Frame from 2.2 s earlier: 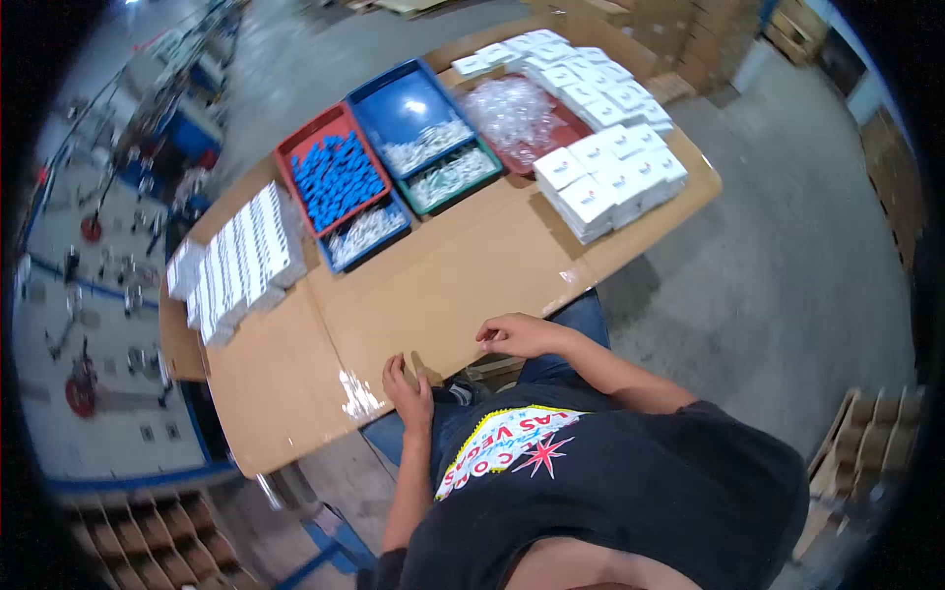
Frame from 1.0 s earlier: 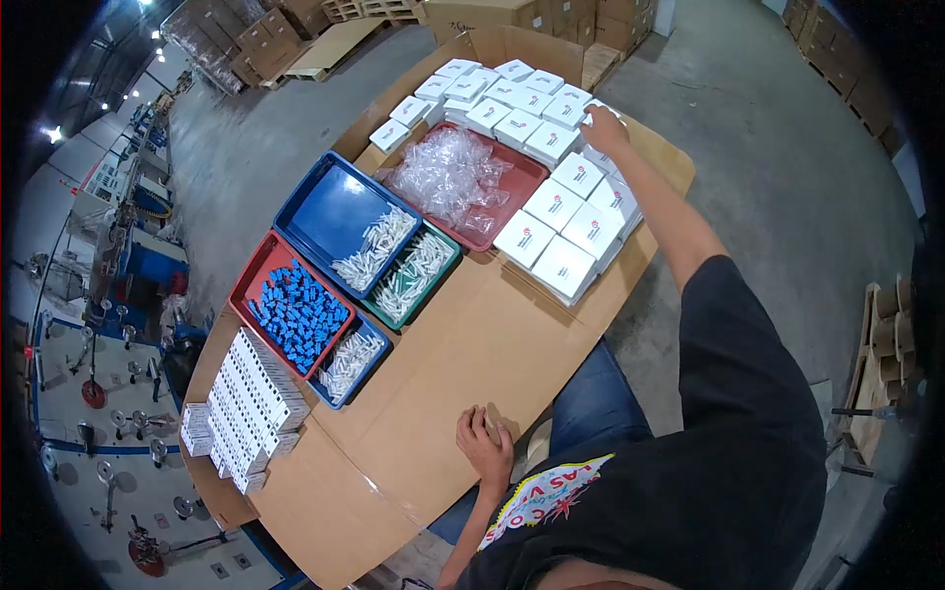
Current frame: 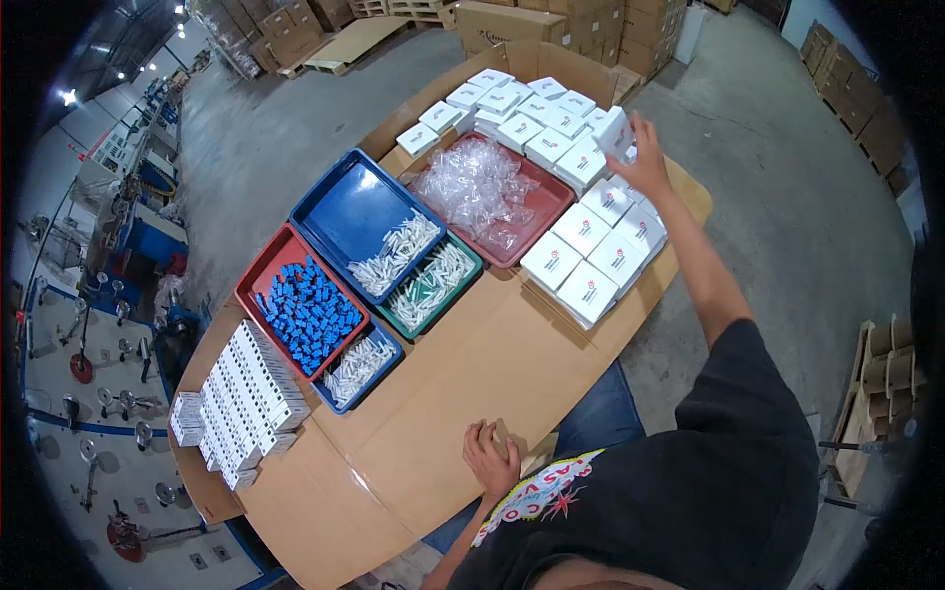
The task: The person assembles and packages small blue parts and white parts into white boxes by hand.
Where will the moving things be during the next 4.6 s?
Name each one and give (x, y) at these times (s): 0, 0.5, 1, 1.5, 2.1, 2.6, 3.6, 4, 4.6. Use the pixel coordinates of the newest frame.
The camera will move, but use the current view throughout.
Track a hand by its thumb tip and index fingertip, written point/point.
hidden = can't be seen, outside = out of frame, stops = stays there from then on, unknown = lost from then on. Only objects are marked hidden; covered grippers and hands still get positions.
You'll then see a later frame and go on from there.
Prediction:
small white cardboard box: (614, 133) (602, 329) (450, 544) (419, 538) (406, 548) (398, 550) (401, 562) (410, 551) (399, 561)
left hand: (509, 441)/(492, 426) (498, 443)/(479, 429) (474, 442)/(464, 409) (466, 452)/(429, 418) (436, 447)/(468, 426) (427, 453)/(454, 429) (412, 467)/(456, 433) (419, 457)/(468, 432) (425, 461)/(452, 434)
right hand: (609, 157)/(632, 115) (584, 290)/(606, 262) (503, 468)/(466, 425) (481, 480)/(450, 430) (462, 481)/(437, 443) (461, 483)/(434, 445) (476, 498)/(430, 460) (479, 496)/(439, 457) (457, 496)/(428, 450)

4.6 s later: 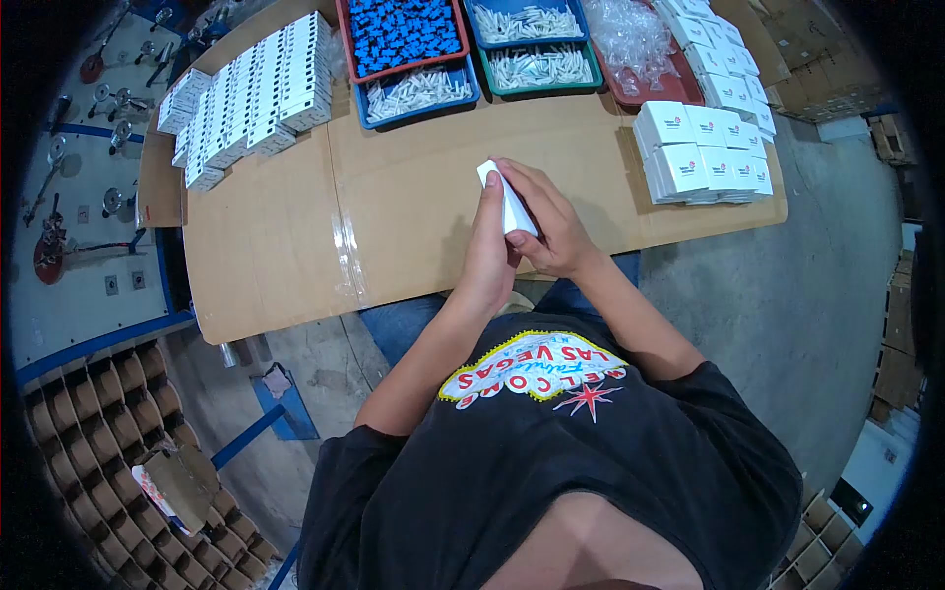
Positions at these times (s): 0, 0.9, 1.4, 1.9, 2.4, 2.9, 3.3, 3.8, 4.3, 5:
small white cardboard box: (508, 201) (499, 205) (495, 204) (508, 200) (497, 202) (494, 204) (492, 200) (489, 200) (492, 198) (482, 202)
left hand: (489, 176)/(520, 178) (481, 184)/(510, 185) (482, 182)/(490, 171) (458, 182)/(507, 188) (479, 193)/(510, 190) (482, 194)/(513, 191) (480, 191)/(516, 188) (467, 189)/(488, 182) (519, 232)/(454, 158) (474, 192)/(502, 192)
right hand: (507, 235)/(505, 164) (518, 230)/(502, 176) (519, 198)/(500, 162) (509, 230)/(497, 168) (496, 226)/(492, 179) (501, 223)/(494, 181) (506, 213)/(490, 176) (518, 212)/(506, 168) (520, 180)/(502, 172) (501, 234)/(487, 180)

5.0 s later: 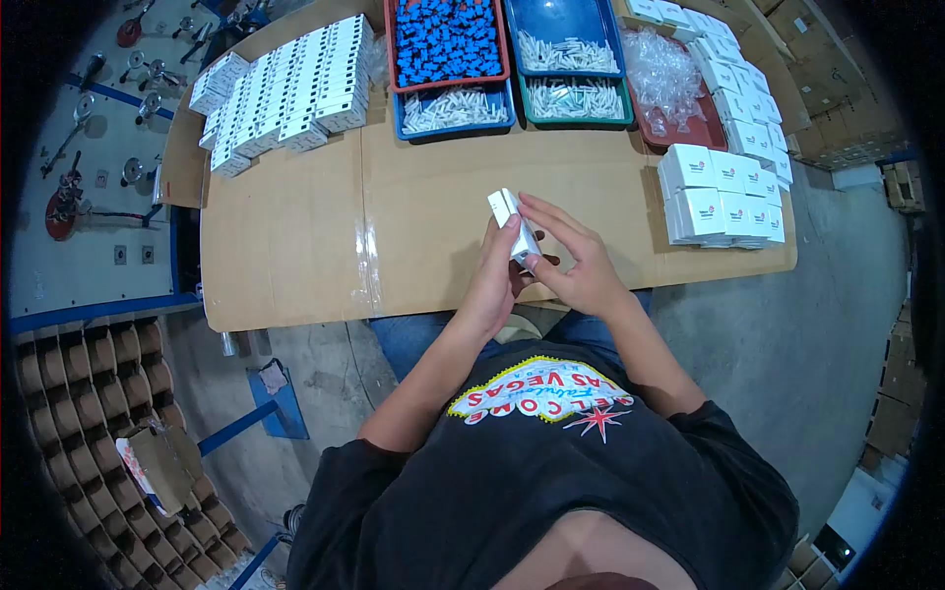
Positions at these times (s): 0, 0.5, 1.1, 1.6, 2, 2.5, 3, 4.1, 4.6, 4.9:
small white cardboard box: (515, 227) (504, 224) (501, 219) (498, 223) (492, 225) (491, 231) (512, 227) (487, 231) stops
left hand: (510, 217)/(534, 220) (502, 215)/(513, 209) (505, 219)/(495, 196) (502, 221)/(473, 194) (494, 222)/(497, 206) (484, 220)/(492, 222) (542, 257)/(481, 193) (485, 227)/(492, 215) (485, 221)/(503, 218) (489, 220)/(507, 224)
right hand: (531, 261)/(524, 207) (526, 253)/(523, 214) (520, 259)/(517, 211) (522, 258)/(516, 211) (517, 262)/(510, 217) (522, 257)/(511, 227) (534, 241)/(522, 206) (510, 263)/(503, 225) (509, 259)/(504, 220) (515, 254)/(509, 219)

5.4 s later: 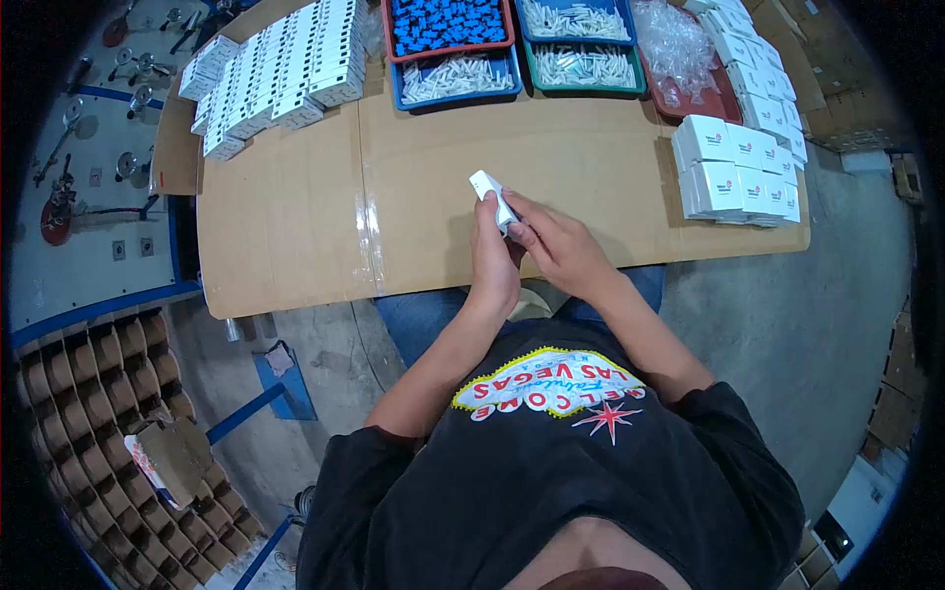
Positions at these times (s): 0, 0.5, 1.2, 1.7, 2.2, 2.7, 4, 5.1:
small white cardboard box: (496, 202) (525, 204) (530, 214) (525, 209) (527, 210) (519, 211) (527, 219) (515, 204)
left hand: (486, 196)/(512, 197) (537, 235)/(505, 172) (512, 190)/(550, 197) (508, 194)/(544, 197) (506, 196)/(547, 198) (498, 194)/(501, 167) (510, 201)/(540, 203) (519, 206)/(496, 166)
right hand: (523, 228)/(511, 195) (553, 185)/(529, 182) (522, 246)/(516, 185) (523, 243)/(523, 183) (538, 240)/(524, 184) (520, 247)/(529, 164) (529, 263)/(531, 185) (525, 243)/(525, 174)

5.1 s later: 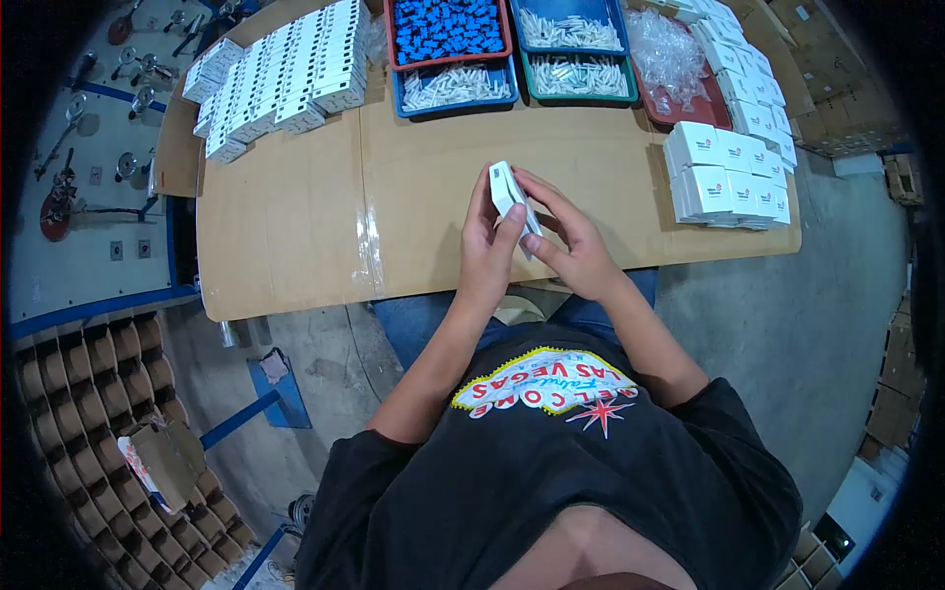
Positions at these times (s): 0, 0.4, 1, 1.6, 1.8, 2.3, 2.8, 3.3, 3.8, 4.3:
left hand: (517, 205)/(495, 168) (533, 220)/(503, 176) (523, 209)/(514, 188) (502, 194)/(492, 172) (464, 185)/(501, 177) (498, 186)/(499, 174) (497, 189)/(512, 186) (496, 190)/(517, 196) (499, 196)/(520, 205) (504, 193)/(514, 187)
right hand: (523, 239)/(523, 175) (527, 239)/(521, 184) (542, 213)/(521, 187) (557, 205)/(533, 177) (534, 243)/(527, 183) (529, 244)/(531, 191) (529, 235)/(526, 191) (522, 236)/(520, 192) (527, 237)/(524, 193) (542, 226)/(532, 187)

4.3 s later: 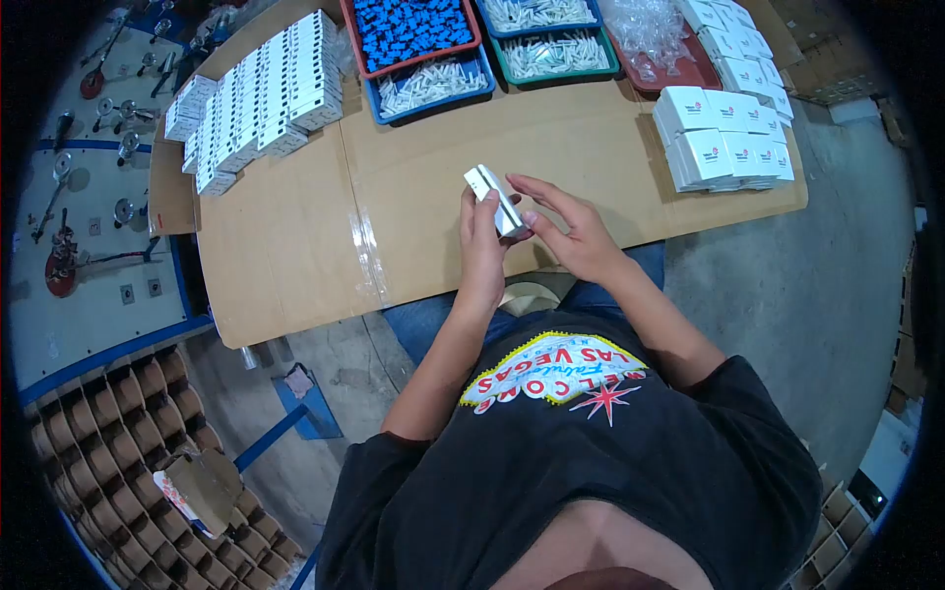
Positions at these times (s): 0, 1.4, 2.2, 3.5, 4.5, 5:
small white cardboard box: (495, 202) (530, 193) (518, 207) (530, 203) (516, 216) (525, 220)
left hand: (486, 191)/(498, 182) (499, 203)/(513, 176) (498, 194)/(532, 192) (542, 243)/(494, 160) (482, 195)/(528, 194) (476, 187)/(534, 192)
right hand: (531, 219)/(515, 180) (527, 202)/(523, 161) (515, 228)/(514, 180) (535, 195)/(521, 164) (511, 242)/(508, 182) (527, 205)/(510, 185)

